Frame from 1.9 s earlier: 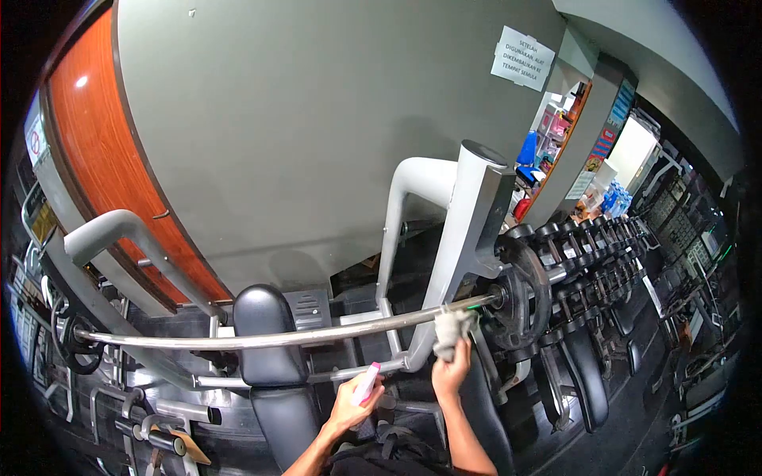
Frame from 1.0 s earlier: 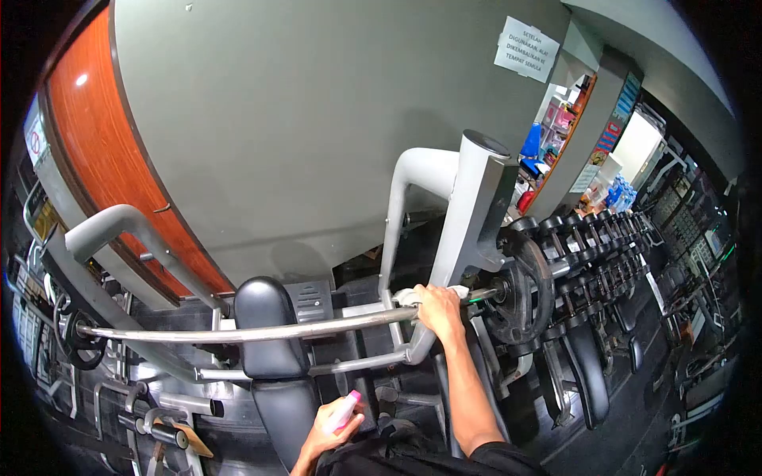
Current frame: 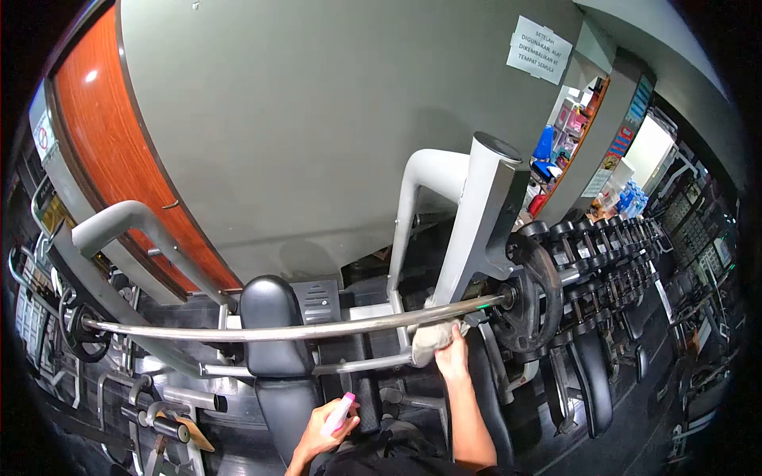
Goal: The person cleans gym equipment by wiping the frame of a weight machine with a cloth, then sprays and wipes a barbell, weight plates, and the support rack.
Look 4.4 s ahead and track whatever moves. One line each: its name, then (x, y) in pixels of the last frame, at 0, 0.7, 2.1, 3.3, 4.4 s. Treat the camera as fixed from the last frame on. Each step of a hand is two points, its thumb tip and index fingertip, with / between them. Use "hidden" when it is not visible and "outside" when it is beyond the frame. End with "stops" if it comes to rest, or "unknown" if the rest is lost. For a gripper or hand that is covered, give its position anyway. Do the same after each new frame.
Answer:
spray bottle with pink nozzle: (339, 414) (326, 421) (348, 404) (365, 400) (380, 401)
off-white cleaning cloth: (433, 340) (400, 344) (390, 305) (440, 295) (435, 310)
left hand: (359, 418)/(356, 408) (346, 421)/(343, 410) (370, 402)/(365, 394) (381, 390)/(375, 385) (397, 398)/(390, 387)
right hand: (457, 322)/(445, 315) (419, 336)/(411, 329) (402, 328)/(392, 309) (456, 303)/(450, 286) (449, 317)/(444, 298)

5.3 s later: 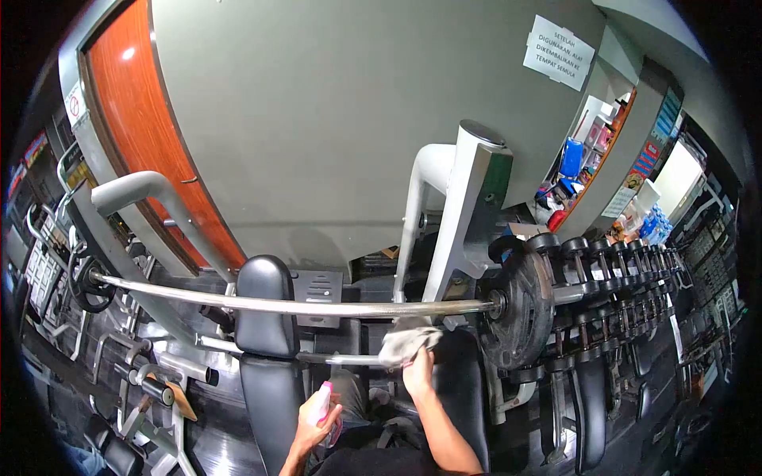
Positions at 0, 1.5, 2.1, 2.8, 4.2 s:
off-white cleaning cloth: (407, 343) (380, 308) (366, 349) (372, 344) (384, 329)
right hand: (421, 337)/(416, 333) (396, 316)/(388, 294) (374, 344)/(373, 335) (390, 336)/(374, 328) (388, 327)/(388, 318)

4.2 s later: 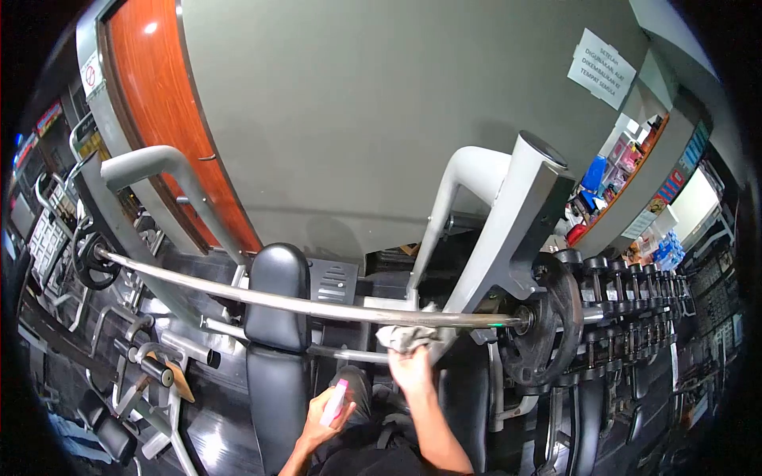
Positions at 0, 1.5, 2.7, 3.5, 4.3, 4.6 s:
spray bottle with pink nozzle: (336, 403) (327, 408) (323, 385) (310, 380) (318, 364) (340, 348)
off-white cleaning cloth: (408, 336) (292, 311) (443, 328) stops
left hand: (352, 401)/(349, 393) (349, 404)/(345, 394) (347, 383)/(342, 369) (325, 373)/(323, 362) (338, 366)/(337, 350) (361, 353)/(360, 334)
right hand: (413, 334)/(414, 324) (290, 326)/(281, 317) (457, 342)/(448, 317) (455, 343)/(448, 318) (454, 340)/(448, 317) (457, 347)/(453, 320)

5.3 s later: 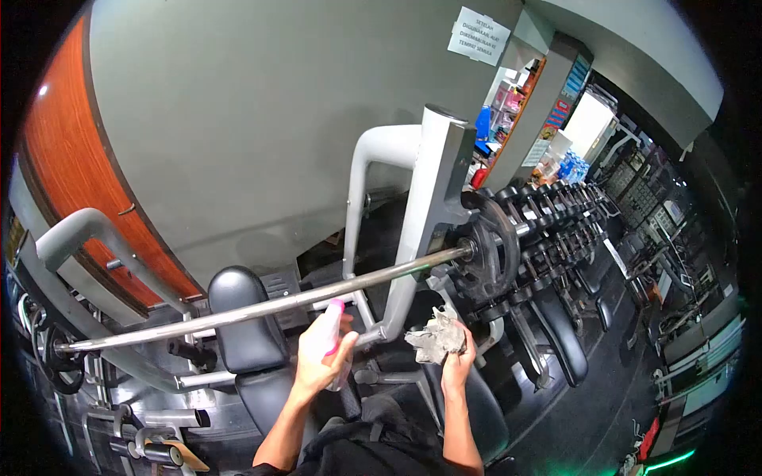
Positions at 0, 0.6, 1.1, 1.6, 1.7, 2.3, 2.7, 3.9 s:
spray bottle with pink nozzle: (331, 334) (349, 289) (360, 272) (369, 257) (373, 246) (395, 214) (393, 205) (349, 253)
off-white cleaning cloth: (436, 338) (435, 295) (386, 267) (388, 260) (390, 259) (418, 258) (476, 160) (404, 233)
left hand: (353, 334)/(344, 306) (367, 286)/(362, 268) (375, 269)/(371, 256) (386, 256)/(380, 243) (392, 248)/(386, 233) (409, 216)/(409, 207) (409, 211)/(408, 199) (370, 253)/(367, 245)
right hand: (449, 336)/(452, 319) (444, 296)/(447, 277) (405, 269)/(395, 249) (407, 267)/(399, 246) (407, 266)/(400, 246) (424, 263)/(421, 251) (461, 170)/(476, 151) (406, 224)/(410, 224)

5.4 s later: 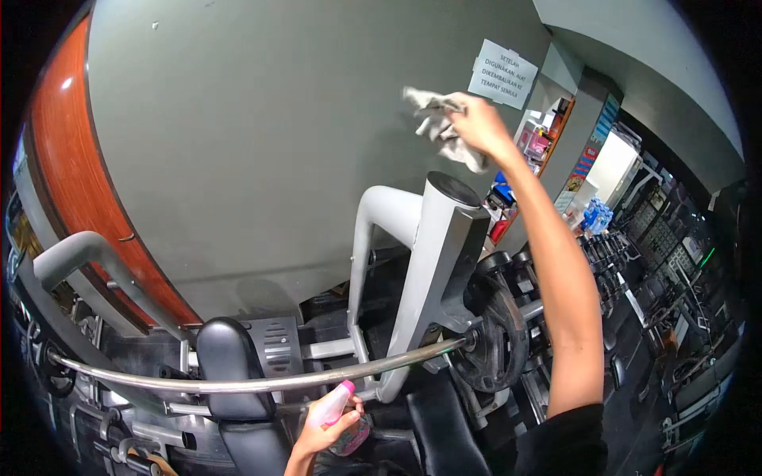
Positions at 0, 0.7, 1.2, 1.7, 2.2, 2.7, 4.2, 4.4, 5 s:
spray bottle with pink nozzle: (337, 411) (370, 437) (382, 418) (400, 403) (410, 404) (403, 414) (379, 420) (376, 425) (371, 425)
off-white cleaning cloth: (443, 125) (448, 185) (488, 318) (516, 404) (504, 397) (473, 233) (436, 278) (411, 311) (455, 179)
left hand: (358, 412)/(359, 399) (393, 444)/(392, 427) (410, 421)/(401, 410) (422, 404)/(417, 393) (438, 395)/(431, 394) (425, 414)/(420, 405) (398, 418)/(394, 410) (396, 422)/(392, 409) (391, 422)/(386, 415)
right hand: (450, 112)/(444, 101) (483, 196)/(464, 161) (503, 336)/(512, 301) (524, 404)/(538, 388) (514, 399)/(529, 378) (468, 264)/(485, 219) (415, 308)/(418, 289) (403, 337)/(407, 325) (484, 211)/(466, 190)

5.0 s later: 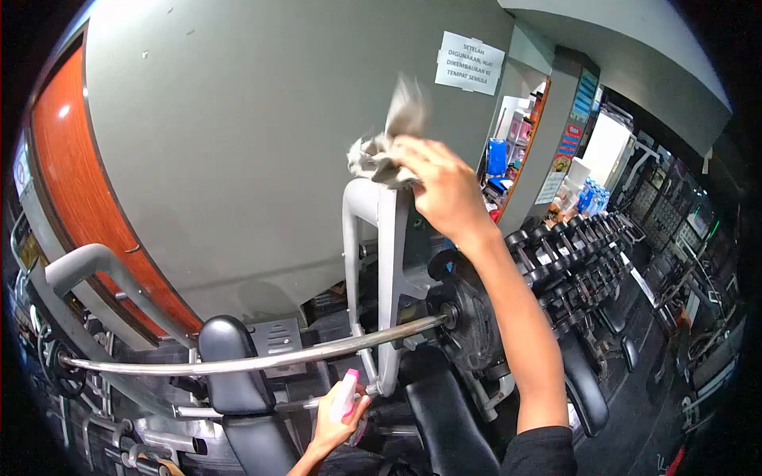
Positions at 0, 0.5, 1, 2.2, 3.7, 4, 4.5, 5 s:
spray bottle with pink nozzle: (346, 399) (352, 398) (354, 403) (344, 421) (341, 426) (343, 426) (341, 420) (349, 412)
off-white cleaning cloth: (387, 149) (442, 226) (464, 226) (405, 273) (398, 319) (431, 315) (424, 160) (443, 284)
left hand: (366, 396)/(361, 388) (372, 395)/(367, 389) (373, 400)/(369, 393) (368, 422)/(364, 412) (365, 427)/(360, 417) (365, 427)/(361, 417) (363, 419)/(358, 408) (370, 411)/(366, 402)
right hand: (420, 174)/(398, 157) (439, 234)/(440, 218) (470, 229)/(464, 225) (427, 270)/(419, 260) (384, 334)/(379, 325) (451, 307)/(447, 298) (438, 176)/(432, 167) (440, 290)/(435, 289)

